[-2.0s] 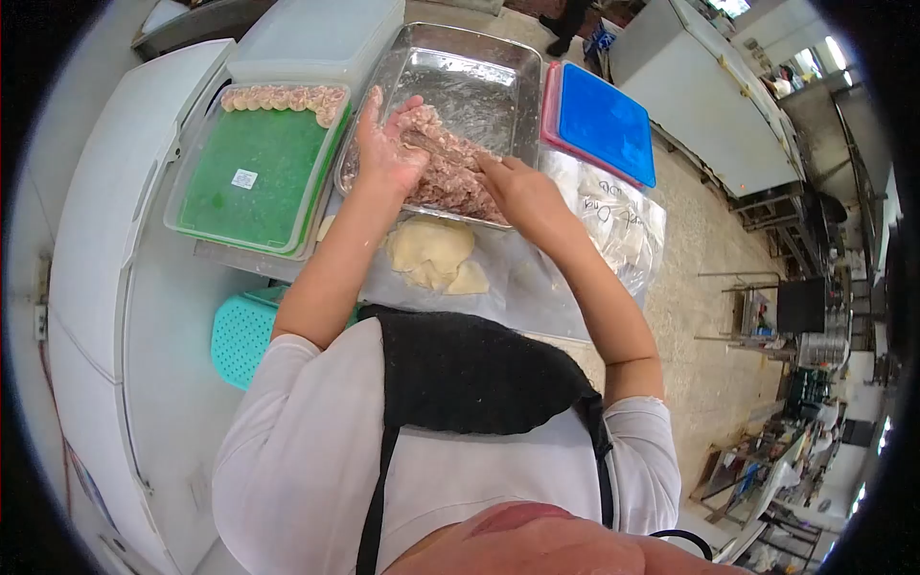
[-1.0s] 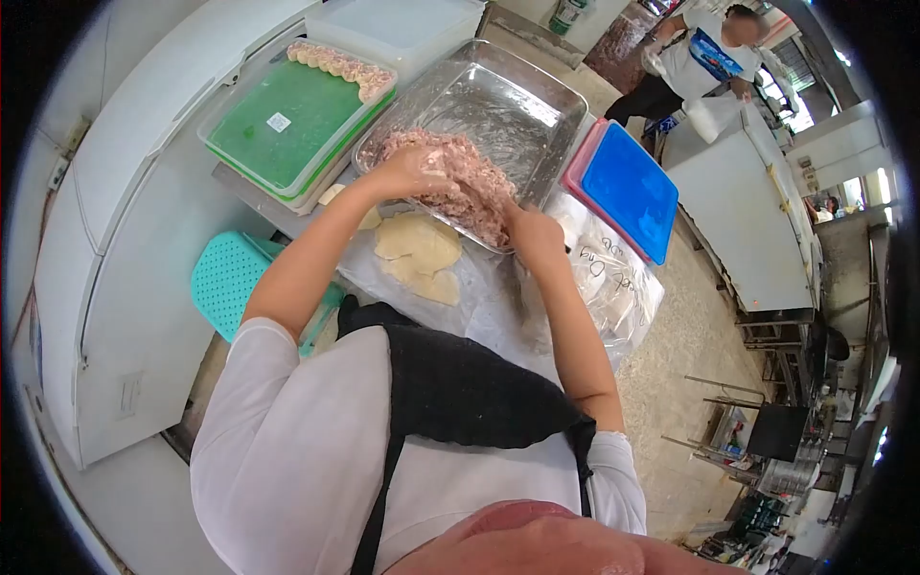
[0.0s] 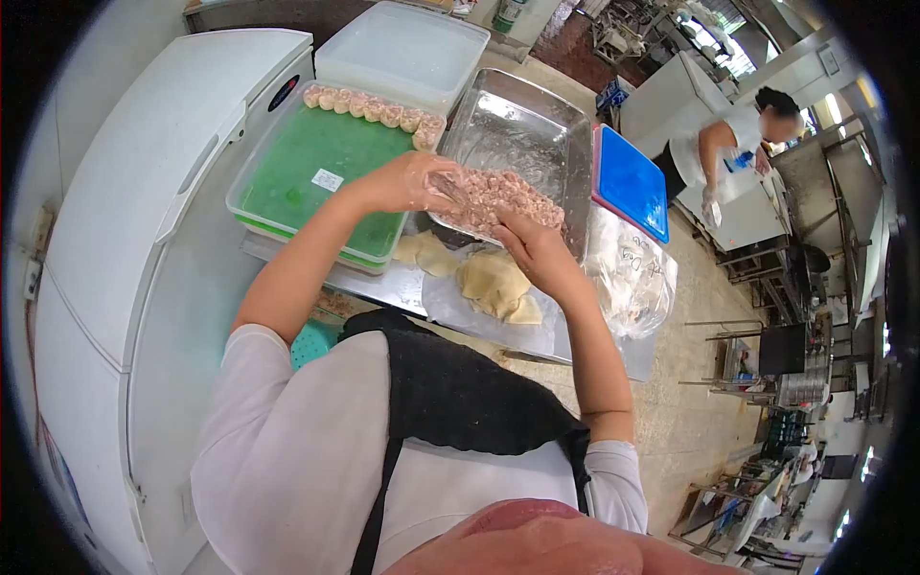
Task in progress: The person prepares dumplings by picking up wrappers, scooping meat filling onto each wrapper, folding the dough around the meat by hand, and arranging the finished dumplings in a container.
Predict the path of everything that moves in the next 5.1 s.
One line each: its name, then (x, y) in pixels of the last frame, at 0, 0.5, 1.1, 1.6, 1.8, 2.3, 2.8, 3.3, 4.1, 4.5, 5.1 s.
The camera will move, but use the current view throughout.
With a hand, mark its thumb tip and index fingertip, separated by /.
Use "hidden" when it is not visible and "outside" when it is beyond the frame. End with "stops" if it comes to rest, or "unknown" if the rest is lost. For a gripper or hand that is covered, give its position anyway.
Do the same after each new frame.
table knife: (482, 213) (566, 253) (577, 253) (560, 252) (580, 244) (560, 261) (479, 228) (564, 197) (571, 225) (601, 238) (560, 227)
dumpling (wrapper with meat filling): (443, 184) (399, 134) stops
dumpling (wrapper with meat filling): hidden hidden hidden (490, 271) (491, 258) (460, 197) (430, 166) (490, 171) (528, 200) (562, 213) (512, 193)
left hand: (453, 209)/(454, 178) (401, 137)/(398, 103) (486, 219)/(491, 198) (493, 274)/(489, 264) (491, 254)/(486, 256) (444, 183)/(446, 168) (416, 156)/(417, 148) (488, 148)/(493, 147) (512, 158)/(525, 167) (581, 237)/(587, 208) (527, 208)/(521, 178)
right hand: (506, 230)/(504, 210) (569, 263)/(567, 253) (590, 249)/(593, 252) (568, 255)/(570, 257) (594, 244)/(598, 248) (570, 253)/(576, 257) (484, 226)/(492, 230) (573, 192)/(562, 212) (591, 237)/(586, 223) (619, 244)/(604, 237) (579, 238)/(579, 230)

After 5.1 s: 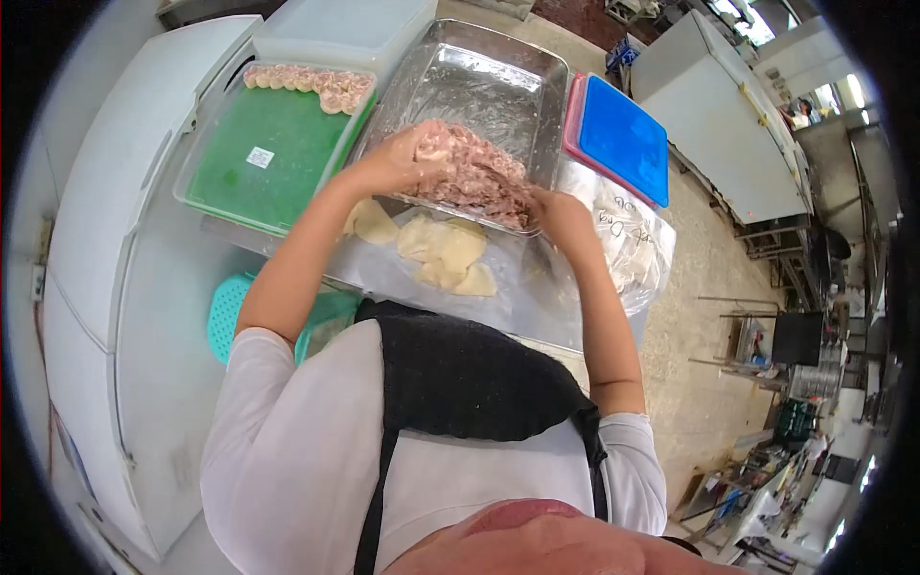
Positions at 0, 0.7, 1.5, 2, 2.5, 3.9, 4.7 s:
table knife: (510, 184) (380, 149) (497, 201) (546, 217) (540, 195) (456, 198) (509, 187)
dumpling (wrapper with meat filling): (433, 148) (340, 127) (308, 104) (314, 99) stops
dumpling (wrapper with meat filling): hidden hidden hidden hidden (454, 247) (430, 230) (448, 174)
left hand: (446, 163)/(443, 129) (342, 153)/(350, 121) (312, 103)/(309, 62) (362, 127)/(367, 104) (445, 248)/(445, 235) (428, 236)/(436, 224) (400, 130)/(440, 128)
right hand: (532, 197)/(536, 187) (403, 168)/(414, 153) (499, 226)/(498, 225) (566, 211)/(576, 218) (555, 191)/(558, 195) (461, 195)/(469, 202) (527, 196)/(528, 184)

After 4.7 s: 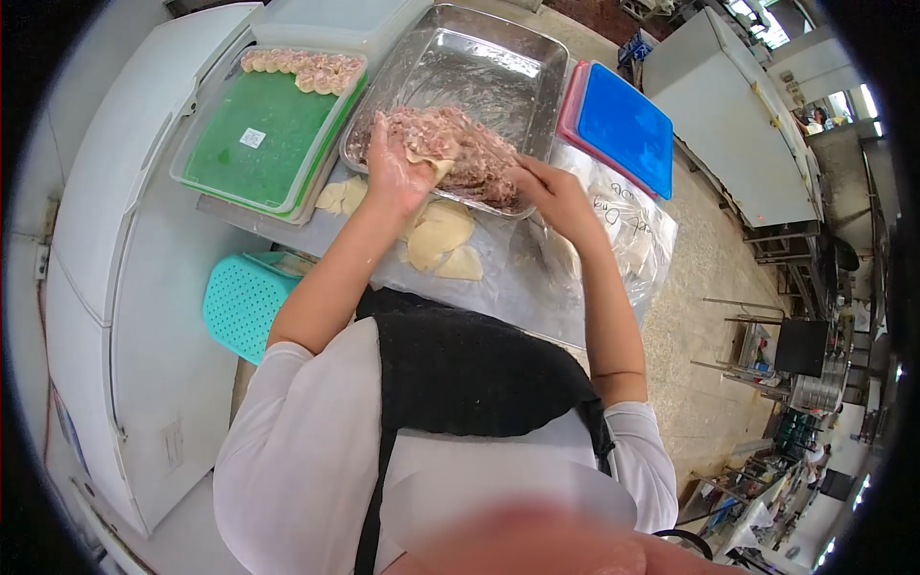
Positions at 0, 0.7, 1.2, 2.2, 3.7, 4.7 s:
table knife: (492, 165) (467, 139) (470, 132) (490, 167) (510, 238) (478, 200)
dumpling (wrapper with meat filling): (428, 151) (410, 118) (409, 103) (441, 143) (299, 77) (290, 79)
dumpling (wrapper with meat filling): hidden hidden hidden hidden (347, 199) (373, 196)
round dough wrapper: hidden (483, 167) (475, 168) (487, 190) (492, 255) hidden
left hand: (378, 107)/(422, 106) (366, 72)/(422, 84) (428, 131)/(451, 75) (460, 170)/(471, 129) (301, 72)/(292, 35) (373, 193)/(366, 181)
right hand: (509, 175)/(513, 163) (491, 161)/(500, 150) (498, 156)/(498, 159) (515, 180)/(507, 167) (516, 251)/(512, 243) (501, 209)/(488, 189)

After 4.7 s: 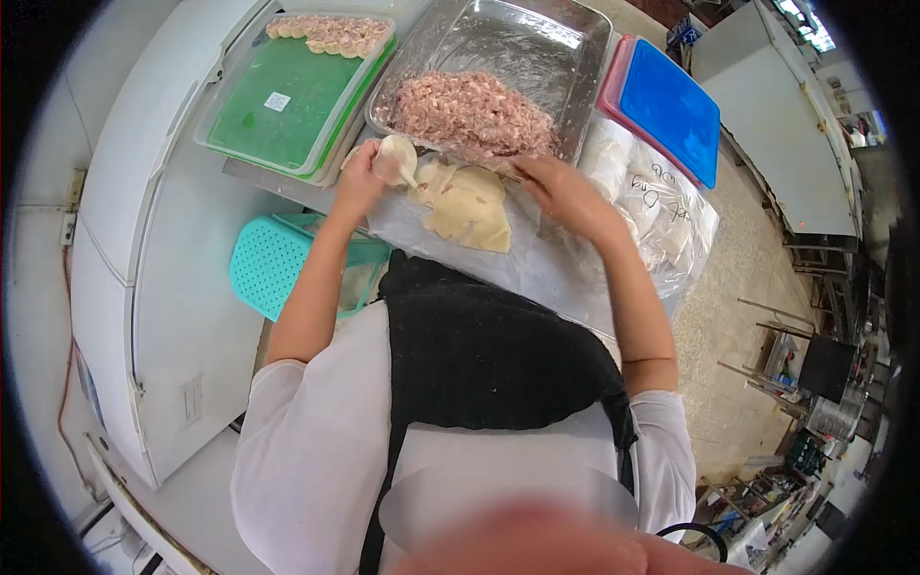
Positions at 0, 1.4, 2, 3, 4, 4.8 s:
table knife: (506, 168) (504, 159) (496, 111) (531, 129) (530, 170) (525, 132)
dumpling (wrapper with meat filling): (397, 160) (417, 81) (447, 88) (429, 132) (428, 97) (453, 70)
left hand: (395, 156)/(389, 144) (410, 67)/(414, 67) (413, 47)/(436, 43) (428, 46)/(434, 51) (422, 90)/(417, 82) (436, 80)/(473, 59)
right hand: (530, 179)/(517, 157) (515, 158)/(527, 164) (505, 113)/(507, 112) (540, 115)/(525, 137) (529, 161)/(543, 176) (537, 116)/(515, 135)

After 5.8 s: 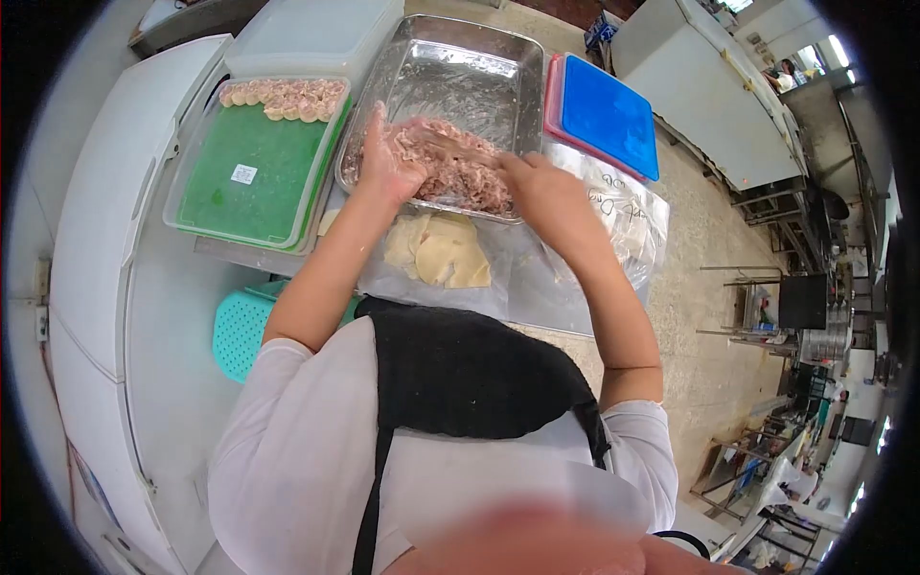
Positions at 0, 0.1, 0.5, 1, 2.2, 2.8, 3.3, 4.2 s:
table knife: (477, 155) (469, 164) (512, 158) (530, 171) (510, 172) (441, 173) (466, 149) (534, 159)
dumpling (wrapper with meat filling): (413, 142) (421, 141) (456, 143) (470, 156) (457, 144) (402, 131) (379, 120) (436, 133)
left hand: (371, 109)/(413, 117) (378, 108)/(412, 114) (459, 133)/(461, 73) (497, 165)/(478, 110) (465, 163)/(476, 141) (409, 152)/(428, 126) (394, 146)/(420, 93) (460, 152)/(463, 107)
right hand: (508, 174)/(506, 163) (499, 180)/(498, 167) (545, 170)/(531, 183) (557, 173)/(543, 182) (531, 192)/(532, 175) (460, 194)/(459, 180) (483, 186)/(498, 167) (561, 181)/(554, 169)

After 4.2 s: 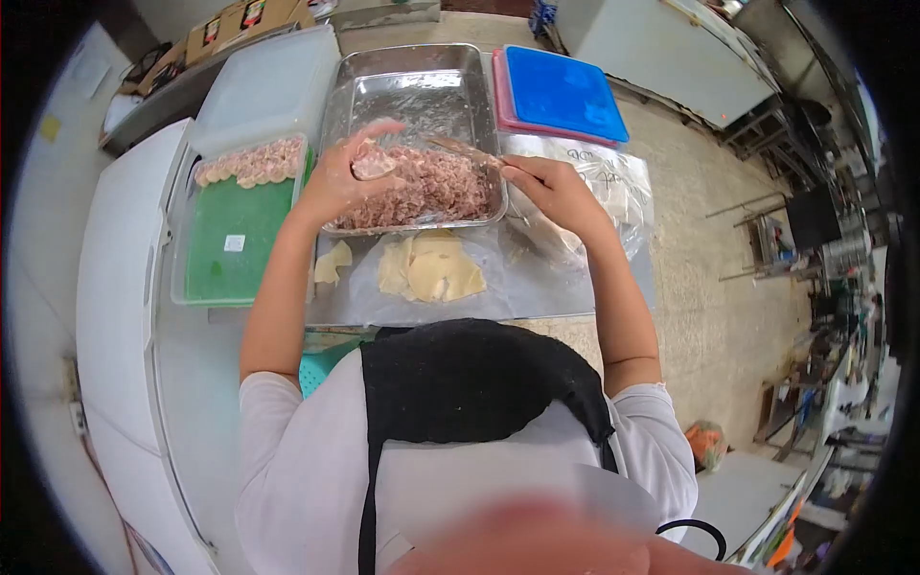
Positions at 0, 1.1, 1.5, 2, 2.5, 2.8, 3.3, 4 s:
table knife: (479, 157) (423, 207) (456, 221) (483, 193) (481, 184) (486, 185) (485, 207) (435, 178)
dumpling (wrapper with meat filling): (372, 162) (236, 209) (230, 185) stops
round dough wrapper: hidden hidden hidden hidden (414, 258) (379, 258) (386, 229) (376, 217)
left hand: (403, 172)/(396, 130) (247, 221)/(237, 198) (235, 183)/(217, 156) (249, 187)/(242, 155) (433, 258)/(424, 248) (372, 247)/(377, 244) (360, 222)/(369, 208) (370, 211)/(375, 187)
right hand: (508, 169)/(503, 160) (428, 216)/(432, 202) (470, 254)/(466, 245) (505, 189)/(533, 192) (489, 186)/(512, 183) (505, 183)/(510, 183) (492, 201)/(503, 200) (442, 177)/(447, 204)

